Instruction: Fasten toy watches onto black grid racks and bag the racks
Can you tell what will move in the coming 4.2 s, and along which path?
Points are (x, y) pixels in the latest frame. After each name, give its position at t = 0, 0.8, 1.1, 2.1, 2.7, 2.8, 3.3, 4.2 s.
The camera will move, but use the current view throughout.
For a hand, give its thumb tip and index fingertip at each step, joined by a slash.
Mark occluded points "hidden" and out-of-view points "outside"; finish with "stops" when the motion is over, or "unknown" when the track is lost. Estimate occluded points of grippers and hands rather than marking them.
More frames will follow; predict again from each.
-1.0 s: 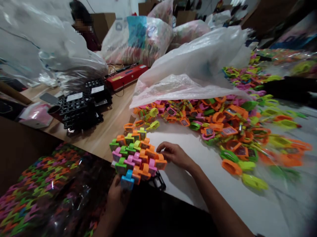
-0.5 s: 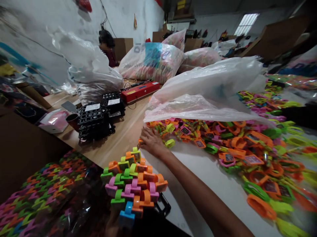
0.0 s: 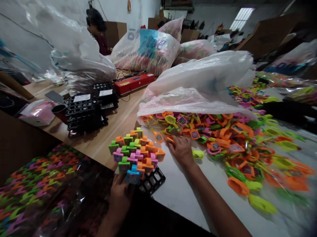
black grid rack of toy watches: (138, 159) (143, 155) (142, 152) (148, 151) (150, 148) stops
orange toy watch: (158, 137) hidden hidden (194, 167) (180, 162) (165, 162) (163, 166) (156, 170)
left hand: (133, 179)/(136, 179) (141, 171)/(140, 167) (141, 171)/(140, 168) (142, 169)/(142, 167) (147, 166)/(148, 164) (147, 166)/(148, 164) (147, 166)/(148, 164) (142, 168)/(144, 164)
right hand: (170, 141)/(171, 136) (182, 149)/(174, 147) (169, 151)/(165, 144) (188, 182)/(189, 180) (167, 176)/(168, 171) (155, 174)/(156, 171) (153, 173)/(152, 177) (153, 175)/(151, 173)

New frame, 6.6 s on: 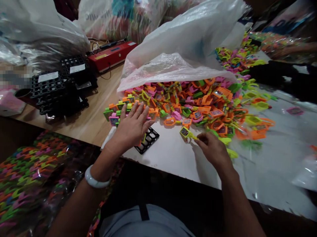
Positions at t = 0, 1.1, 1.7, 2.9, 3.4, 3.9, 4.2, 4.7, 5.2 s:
yellow toy watch: (185, 133) (163, 125) (147, 134) hidden hidden hidden hidden hidden hidden
orange toy watch: (170, 122) (170, 122) (170, 122) (157, 123) hidden hidden hidden hidden hidden
orange toy watch: hidden (196, 134) (196, 134) (196, 134) (196, 134) (185, 132) (179, 132) (160, 117) (158, 119)
left hand: (152, 121)/(148, 108) (151, 123)/(149, 109) (148, 123)/(148, 111) (149, 123)/(150, 111) (157, 120)/(155, 106) (153, 119)/(155, 110) stops
right hand: (193, 137)/(195, 138) (153, 135)/(155, 132) (145, 137)/(142, 132) (148, 132)/(150, 129) (147, 135)/(144, 133) (171, 141)/(174, 143) (178, 139)/(181, 140) (149, 128)/(152, 126) (152, 131)/(151, 128)

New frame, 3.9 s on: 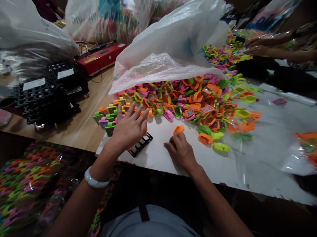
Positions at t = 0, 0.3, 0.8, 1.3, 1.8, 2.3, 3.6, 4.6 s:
orange toy watch: (179, 130) (174, 131) (152, 117) (151, 120) (149, 125) hidden hidden hidden
pink toy watch: (169, 115) (169, 115) (169, 115) (169, 115) (169, 115) (169, 115) (143, 143) (133, 149)
left hand: (147, 120)/(149, 110) (147, 120)/(149, 110) (147, 121)/(149, 109) (147, 121)/(149, 109) (149, 121)/(148, 108) (150, 122)/(152, 116) unknown
right hand: (167, 140)/(170, 141) (175, 137)/(178, 138) (145, 128)/(147, 127) (148, 131)/(147, 128) (148, 133)/(143, 130) (166, 120)/(162, 115) (133, 150)/(139, 151) (130, 149)/(129, 142)

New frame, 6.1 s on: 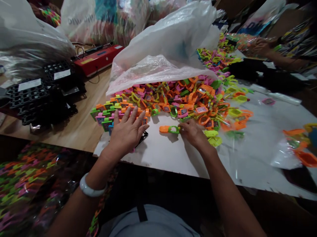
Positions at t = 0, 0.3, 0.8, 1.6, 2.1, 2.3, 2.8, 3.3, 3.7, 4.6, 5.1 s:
orange toy watch: (164, 129) (164, 129) (164, 129) (164, 129) (164, 129) (164, 129) (164, 129) (164, 129) (164, 129) (164, 129) (167, 123)
green toy watch: (174, 130) (176, 123) (141, 142) hidden hidden hidden hidden hidden hidden hidden hidden
pink toy watch: hidden hidden hidden hidden hidden (172, 129) (172, 129) (172, 129) (173, 132) (143, 137) hidden
orange toy watch: hidden hidden hidden (189, 106) (176, 122) (172, 121) (192, 117) (259, 155) stops
right hand: (184, 129)/(179, 126) (162, 134)/(162, 134) (136, 145)/(132, 143) (180, 116)/(180, 108) (175, 125)/(174, 123) (174, 119)/(174, 119) (191, 125)/(192, 124) (200, 126)/(194, 123) (179, 125)/(177, 127) (136, 140)/(135, 133) (169, 124)/(168, 121)

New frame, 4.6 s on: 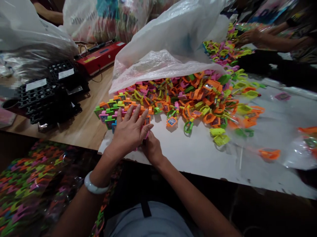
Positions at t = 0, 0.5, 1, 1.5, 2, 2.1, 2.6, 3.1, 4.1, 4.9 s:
orange toy watch: (171, 122) (171, 121) (166, 116) (151, 132) hidden hidden hidden hidden hidden hidden
orange toy watch: hidden hidden hidden (188, 113) (188, 113) (188, 113) (186, 118) (188, 120) (160, 121) (150, 131)
right hand: (139, 138)/(138, 131) (172, 122)/(172, 119) (164, 123)/(167, 124) (146, 134)/(145, 133) (184, 125)/(178, 120) (196, 120)/(190, 115) (196, 127)/(191, 122) (189, 123)/(189, 127) (150, 128)/(150, 128) (148, 133)/(145, 128)

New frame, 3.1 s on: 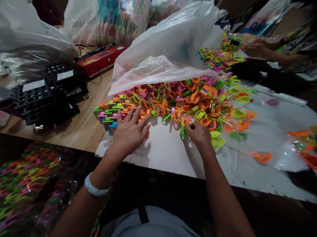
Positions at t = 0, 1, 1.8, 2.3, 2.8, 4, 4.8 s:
orange toy watch: (185, 123) (158, 124) (148, 133) hidden hidden hidden hidden
clear plastic bag: hidden hidden (245, 150) (245, 150) (249, 144) (201, 148) (188, 169)
right hand: (186, 126)/(186, 130) (148, 131)/(148, 130) (146, 135)/(143, 131) (221, 135)/(226, 131) (269, 143)/(254, 145) (244, 137)/(242, 129) (194, 153)/(192, 160)

